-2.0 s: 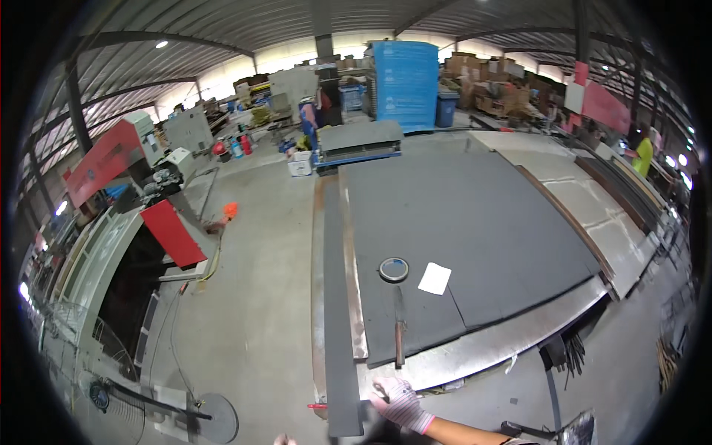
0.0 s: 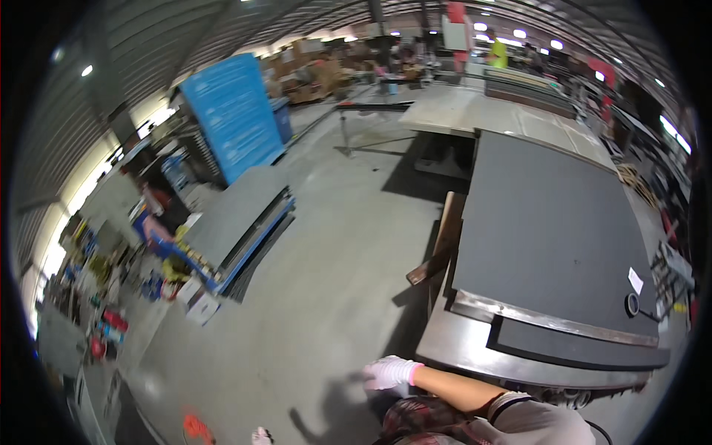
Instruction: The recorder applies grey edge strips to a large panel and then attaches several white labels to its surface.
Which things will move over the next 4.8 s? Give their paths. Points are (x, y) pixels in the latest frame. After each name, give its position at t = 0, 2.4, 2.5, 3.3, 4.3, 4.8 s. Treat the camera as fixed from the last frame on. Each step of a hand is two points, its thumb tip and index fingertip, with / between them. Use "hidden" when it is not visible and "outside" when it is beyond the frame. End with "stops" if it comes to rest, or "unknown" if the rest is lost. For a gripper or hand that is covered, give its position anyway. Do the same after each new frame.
long brown metal bar: (428, 268) (426, 194) (431, 195) (441, 227) (438, 233) (463, 231)
left hand: (261, 431)/(265, 434) (443, 144)/(451, 159) (446, 143)/(454, 158) (483, 130)/(477, 126) (481, 132)/(484, 128) (475, 138)/(476, 140)
right hand: (362, 387)/(365, 376) (346, 335)/(353, 337) (358, 336)/(368, 337) (416, 353)/(401, 375) (408, 332)/(407, 353) (419, 378)/(402, 392)

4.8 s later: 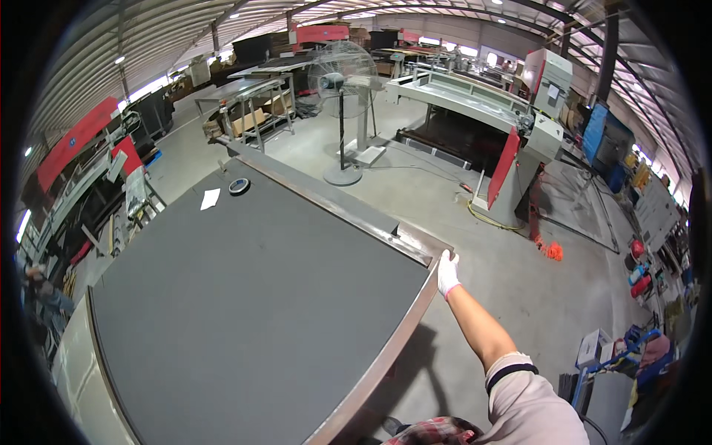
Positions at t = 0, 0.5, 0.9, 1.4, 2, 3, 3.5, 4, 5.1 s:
long brown metal bar: (376, 373) (337, 410) (330, 424) (333, 419) (318, 414) (352, 379) (483, 386) (408, 349) hidden
right hand: (445, 249)/(451, 251) (449, 236)/(449, 236) (448, 221)/(440, 226) (448, 224)/(447, 230) (446, 221)/(448, 227) (434, 237)/(433, 244) (566, 269)/(554, 273) (420, 358)/(416, 350) (446, 196)/(446, 191)

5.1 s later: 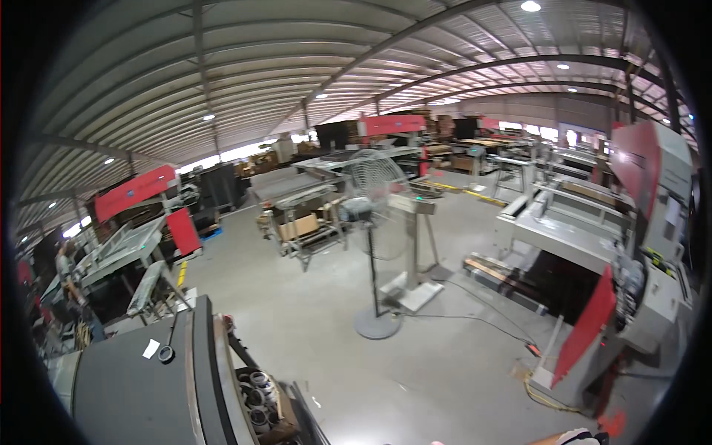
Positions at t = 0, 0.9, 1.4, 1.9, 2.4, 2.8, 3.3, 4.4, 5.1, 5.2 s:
stack of white labels: hidden (302, 303) (235, 285) (200, 286) (182, 314) (166, 320) (170, 327) (159, 322) (161, 329) (161, 328)
white paper label: (150, 348) (150, 348) (150, 348) (150, 348) (150, 348) (150, 348) (150, 348) (154, 378) (156, 346) (156, 346)
long knife: (172, 328) (172, 328) (172, 328) (172, 328) (172, 328) (179, 329) (217, 366) (208, 362) stops
left hand: outside (285, 319)/(285, 317) (228, 286)/(226, 288) (196, 283)/(187, 294) (176, 327)/(178, 340) (186, 327)/(187, 335) (216, 361)/(240, 369) (164, 378)/(167, 382) (157, 333)/(157, 344) (156, 327)/(155, 338)
right hand: outside (306, 305)/(303, 309) (244, 281)/(239, 281) (198, 285)/(199, 291) (179, 307)/(181, 316) (164, 315)/(165, 322) (165, 322)/(167, 330) (157, 316)/(159, 324) (158, 327)/(162, 333) (159, 328)/(163, 334)

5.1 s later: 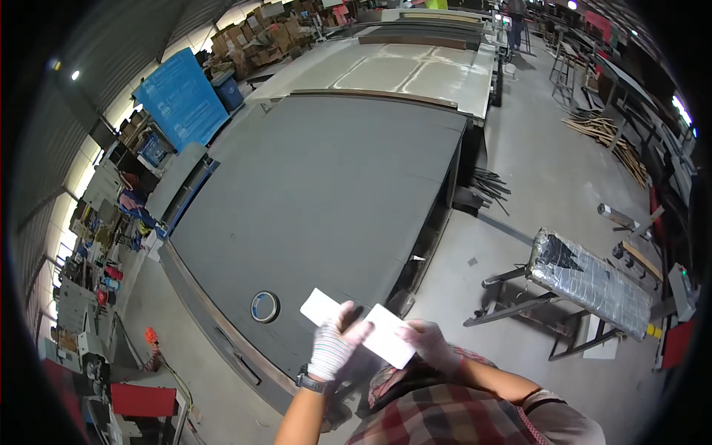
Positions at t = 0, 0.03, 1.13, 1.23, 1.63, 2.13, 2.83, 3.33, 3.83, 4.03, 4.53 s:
stack of white labels: (388, 335) (384, 338) (371, 358) (356, 353) (375, 332) (419, 287) (415, 261) (431, 248) (435, 232) (434, 216) (446, 189)
white paper label: (320, 307) (320, 307) (320, 307) (320, 307) (320, 307) (351, 267) (349, 261) stops
white paper label: hidden hidden hidden hidden (253, 360) (268, 357) (288, 351) stops
left hand: (360, 324)/(351, 311) (369, 330)/(362, 314) (287, 334)/(272, 333) (282, 341)/(265, 336) (241, 354)/(226, 336) (339, 252)/(321, 234) (392, 247)/(387, 240) (373, 219)/(363, 201) (374, 184)/(365, 179) (412, 192)/(399, 177) (435, 180)/(432, 165)
right hand: (398, 331)/(396, 331) (392, 334)/(392, 332) (383, 352)/(379, 350) (369, 347)/(363, 344) (385, 329)/(379, 324) (434, 275)/(428, 277) (415, 250)/(408, 249) (439, 238)/(439, 243) (440, 220)/(438, 223) (441, 205)/(440, 208) (442, 181)/(434, 183)

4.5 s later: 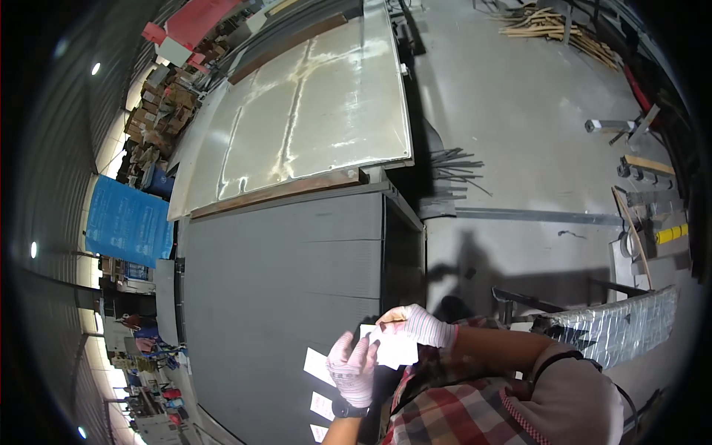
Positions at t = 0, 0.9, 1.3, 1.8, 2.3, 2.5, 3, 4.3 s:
stack of white labels: (390, 346) (401, 313) (406, 297) (407, 302) (399, 368) (403, 416) hidden hidden
white paper label: hidden (374, 284) (353, 279) (333, 268) stops
left hand: (371, 345)/(357, 336) (360, 294)/(348, 297) (332, 283)/(323, 264) (343, 235)/(332, 243) (397, 372)/(394, 363) (433, 433)/(416, 424) outside outside
right hand: (383, 330)/(376, 324) (394, 299)/(391, 298) (400, 276)/(393, 275) (404, 286)/(395, 275) (411, 361)/(396, 354) (409, 410)/(397, 406) outside outside

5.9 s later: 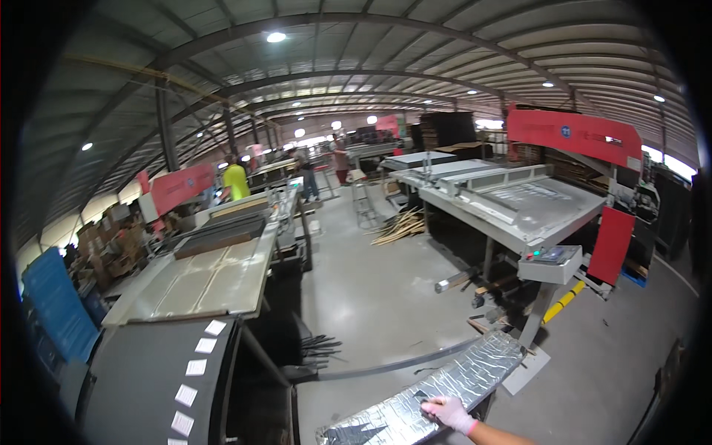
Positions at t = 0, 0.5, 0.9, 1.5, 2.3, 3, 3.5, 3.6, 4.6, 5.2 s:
foil-wrapped bench: (434, 400) (457, 438) outside outside outside outside outside outside outside outside
right hand: (423, 407)/(423, 408) outside outside outside outside outside outside outside outside outside

